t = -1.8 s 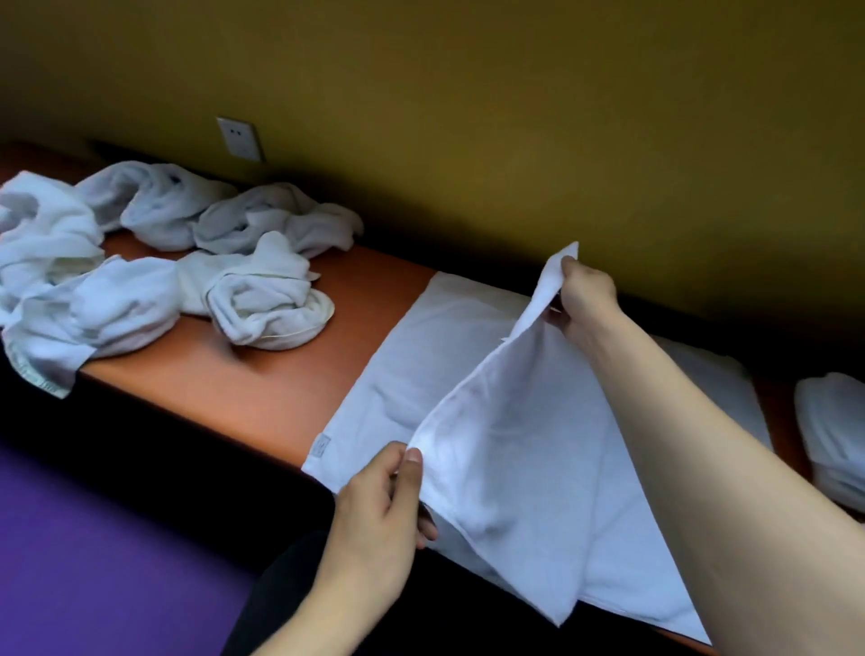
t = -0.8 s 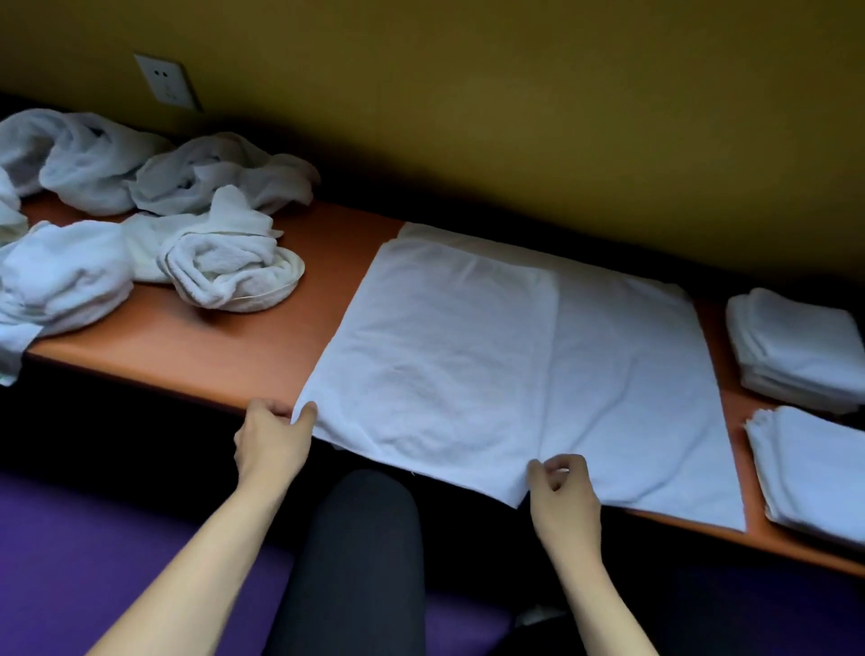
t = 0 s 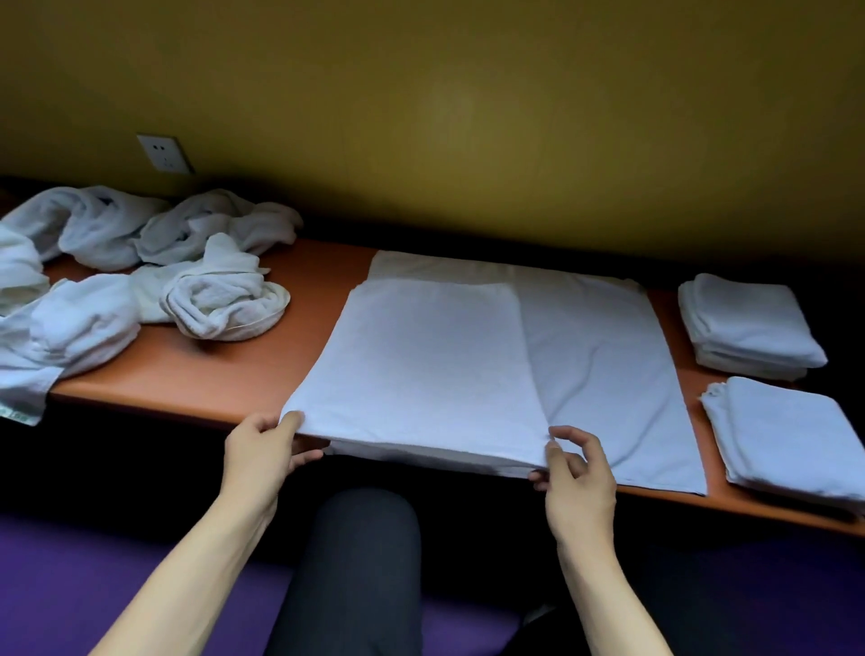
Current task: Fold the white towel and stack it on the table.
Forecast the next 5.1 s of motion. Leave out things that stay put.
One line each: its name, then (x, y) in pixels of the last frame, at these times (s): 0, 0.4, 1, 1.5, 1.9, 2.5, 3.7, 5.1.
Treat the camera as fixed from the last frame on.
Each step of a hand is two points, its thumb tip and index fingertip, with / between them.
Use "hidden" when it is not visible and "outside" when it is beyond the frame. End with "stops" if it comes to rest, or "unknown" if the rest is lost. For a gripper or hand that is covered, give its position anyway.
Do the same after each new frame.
white towel: (430, 368) (430, 378) (433, 346) (437, 343) (430, 341) (380, 328) (381, 329) (857, 447)
left hand: (298, 417)/(297, 423) (294, 447)/(308, 422) (341, 294)/(339, 311) (357, 293)/(341, 288) (394, 369)/(392, 340) (335, 383)/(331, 356) (351, 347)/(345, 352) (760, 403)/(757, 370)
right hand: (554, 448)/(550, 436) (570, 466)/(558, 445) (536, 302)/(533, 312) (519, 305)/(523, 306) (515, 352)/(527, 362) (406, 298)/(402, 315) (409, 331)/(411, 330) outside

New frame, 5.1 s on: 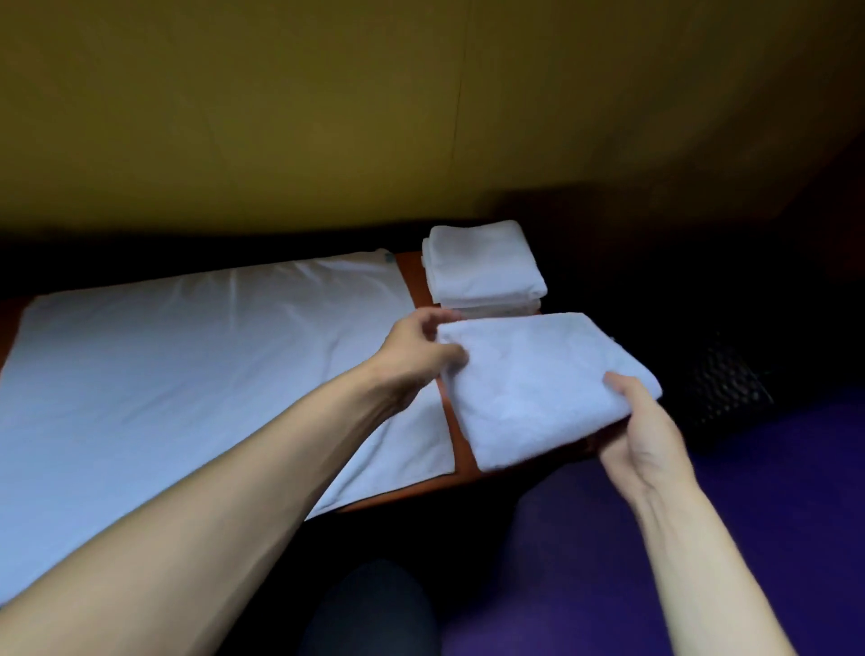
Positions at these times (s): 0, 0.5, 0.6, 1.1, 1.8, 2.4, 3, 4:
white towel: (541, 383) (537, 371) (535, 371) (505, 374) stops
white towel: (203, 385) (203, 385) (203, 385) (203, 385) (191, 410) (201, 401) (238, 372) (225, 387)
left hand: (460, 363)/(458, 326) (496, 403)/(505, 375) (493, 406)/(502, 373) (431, 478)/(426, 449) (346, 449)/(339, 438) (288, 409)/(280, 436) (187, 417)/(208, 460) (83, 495)/(63, 500)
right hand: (600, 378)/(597, 364) (589, 382)/(618, 365) (581, 388)/(600, 359) (487, 388)/(489, 363) (364, 304)/(387, 330) (387, 219)/(402, 228) (359, 177)/(374, 187) (251, 516)/(270, 473)

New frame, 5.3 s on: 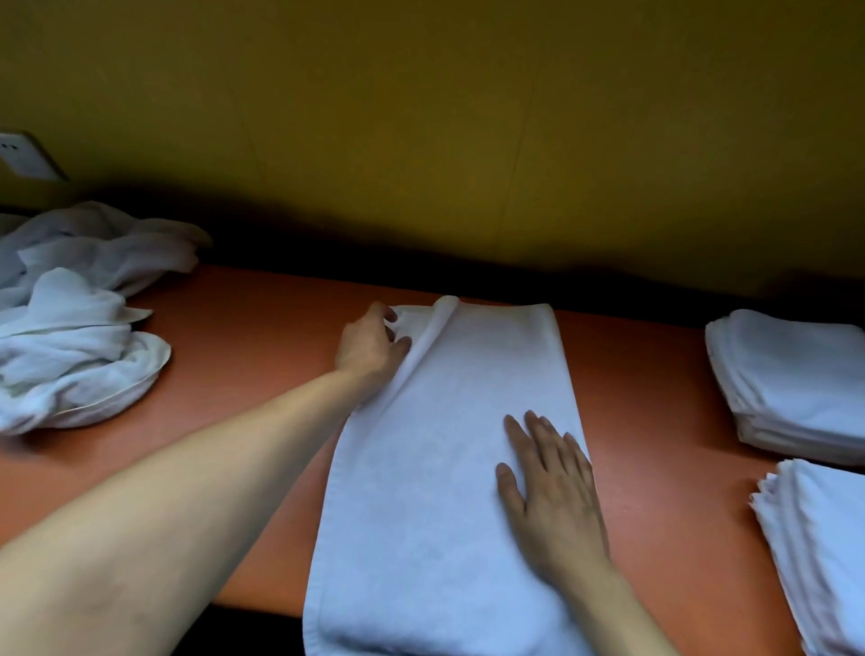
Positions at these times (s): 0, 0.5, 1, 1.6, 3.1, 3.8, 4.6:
white towel: (446, 473) (452, 486) (466, 483) (468, 489) (486, 594) (473, 475) (467, 487)
left hand: (402, 337)/(392, 320) (372, 388)/(365, 358) outside/(422, 630) outside/(413, 614) outside (384, 362)/(367, 342) (419, 532)/(422, 477)
right hand: (508, 468)/(513, 422) (511, 474)/(517, 424) (599, 655)/(616, 601) outside/(649, 654) outside (580, 393)/(591, 388) (549, 514)/(550, 462)

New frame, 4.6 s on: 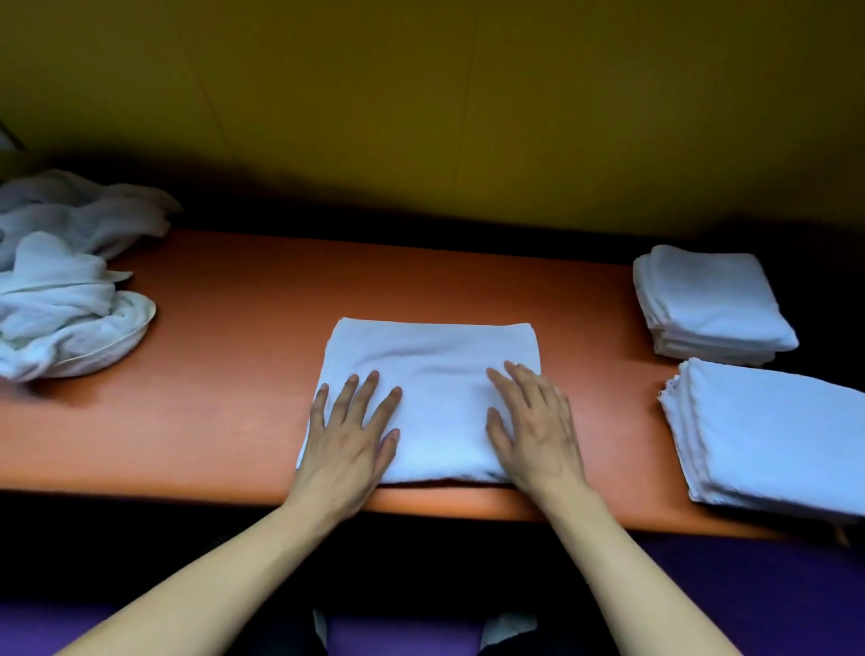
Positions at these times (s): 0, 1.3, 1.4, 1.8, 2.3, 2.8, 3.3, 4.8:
white towel: (430, 399) (384, 437) (372, 429) (356, 425) (388, 426) (588, 349) (848, 343) (852, 444)
left hand: (391, 434)/(393, 395) (332, 467)/(332, 465) (307, 443)/(309, 447) (299, 419)/(258, 440) (323, 425)/(292, 415) (523, 329)/(489, 308) (765, 310)/(726, 269) (390, 440)/(381, 397)
right hand: (495, 411)/(496, 372) (476, 416)/(474, 411) (451, 375)/(447, 376) (417, 372)/(435, 361) (453, 407)/(462, 420) (672, 339)/(660, 338) outside (466, 393)/(467, 341)

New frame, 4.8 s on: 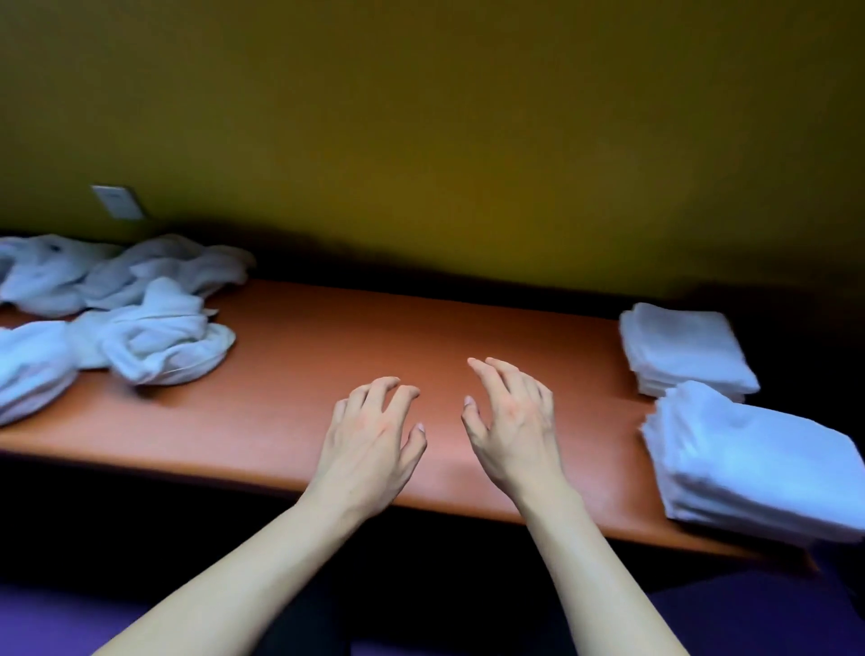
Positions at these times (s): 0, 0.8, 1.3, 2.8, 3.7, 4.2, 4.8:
white towel with faint stains: (160, 338) (160, 338) (196, 346) (455, 377) (440, 427) (399, 447) (410, 400)
left hand: (417, 428)/(412, 401) (174, 374)/(165, 341) (192, 387)/(192, 379) (373, 418)/(385, 405) (146, 309)/(180, 295) (113, 238)/(122, 244) (271, 282)/(261, 272)
right hand: (473, 401)/(476, 365) (290, 403)/(288, 374) (302, 403)/(298, 372) (616, 233)/(597, 224) outside (844, 239)/(848, 230) (597, 300)/(596, 304)

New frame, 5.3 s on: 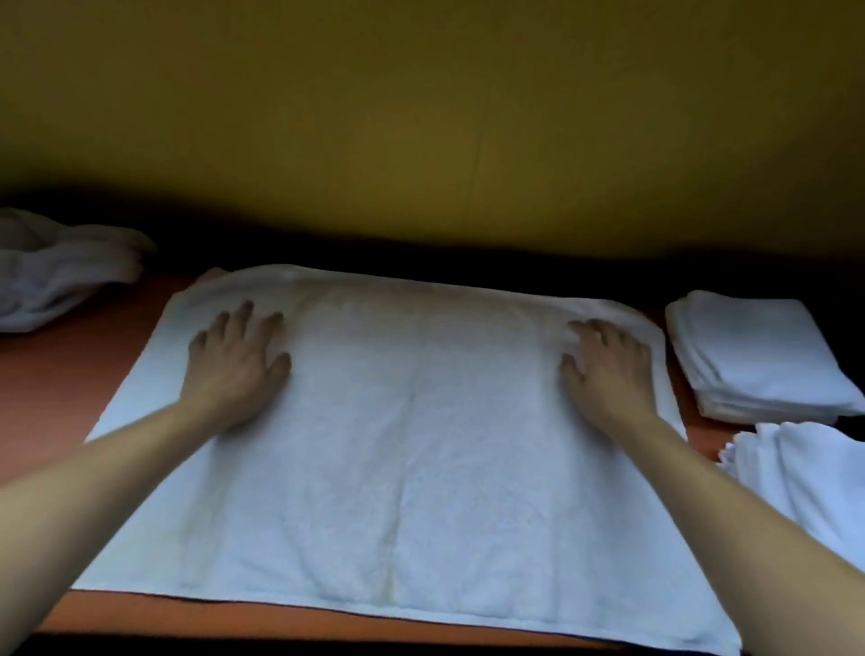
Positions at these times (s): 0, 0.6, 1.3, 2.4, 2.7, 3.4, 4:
white towel with faint stains: (412, 453) (412, 453) (409, 460) (399, 520) (297, 532) (272, 506) (316, 484)
left hand: (281, 355)/(269, 317) (341, 397)/(330, 362) (616, 636)/(633, 620) (546, 603)/(553, 565) (248, 589)/(300, 549) (81, 581)/(123, 606) (128, 592)/(96, 588)
right hand: (569, 359)/(577, 328) (598, 371)/(610, 343) (631, 364)/(648, 364) (641, 242)/(632, 244) (453, 208)/(447, 213) (298, 282)/(293, 289) (452, 626)/outside

